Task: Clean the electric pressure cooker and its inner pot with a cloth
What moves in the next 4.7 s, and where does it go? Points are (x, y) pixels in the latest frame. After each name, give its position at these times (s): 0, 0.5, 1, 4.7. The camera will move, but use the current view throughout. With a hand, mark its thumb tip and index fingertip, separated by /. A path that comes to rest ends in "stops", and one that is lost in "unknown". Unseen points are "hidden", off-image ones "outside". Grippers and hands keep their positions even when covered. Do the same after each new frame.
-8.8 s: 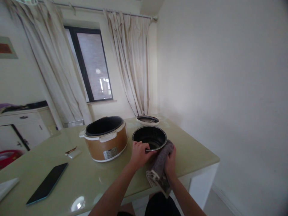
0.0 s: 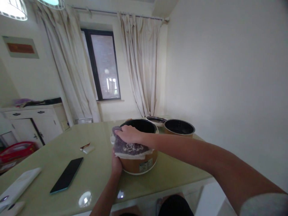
gray-purple patterned cloth: (127, 146) (134, 154) (117, 144) (136, 138)
right hand: (114, 131)/(121, 135) (122, 154)/(133, 144) (114, 128)/(122, 132) (149, 124)/(150, 124)

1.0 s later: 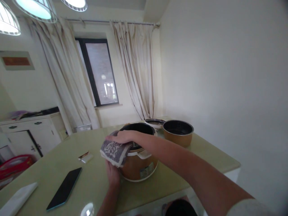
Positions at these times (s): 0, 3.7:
gray-purple patterned cloth: (115, 151) (135, 143)
left hand: (109, 160)/(110, 152) (131, 143)/(134, 142)
right hand: (111, 135)/(119, 138) (147, 127)/(148, 127)

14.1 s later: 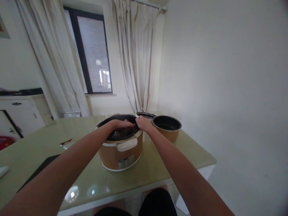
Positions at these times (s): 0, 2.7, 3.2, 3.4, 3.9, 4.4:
gray-purple patterned cloth: (121, 133) (122, 127) (124, 130) (125, 132) (119, 130) (122, 128)
left hand: (132, 129)/(131, 127) (123, 125)/(123, 119) (124, 139)/(128, 136) (120, 140)/(125, 139) (116, 134)/(119, 130) (128, 126)/(131, 124)

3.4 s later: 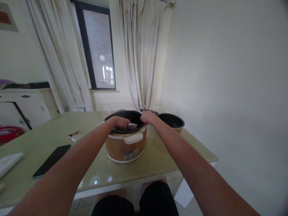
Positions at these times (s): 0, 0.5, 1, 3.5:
gray-purple patterned cloth: (130, 127) (123, 126) (127, 124) (112, 128)
left hand: (125, 134)/(130, 134) (121, 129)/(124, 126) (133, 122)/(135, 120) (111, 127)/(116, 132)

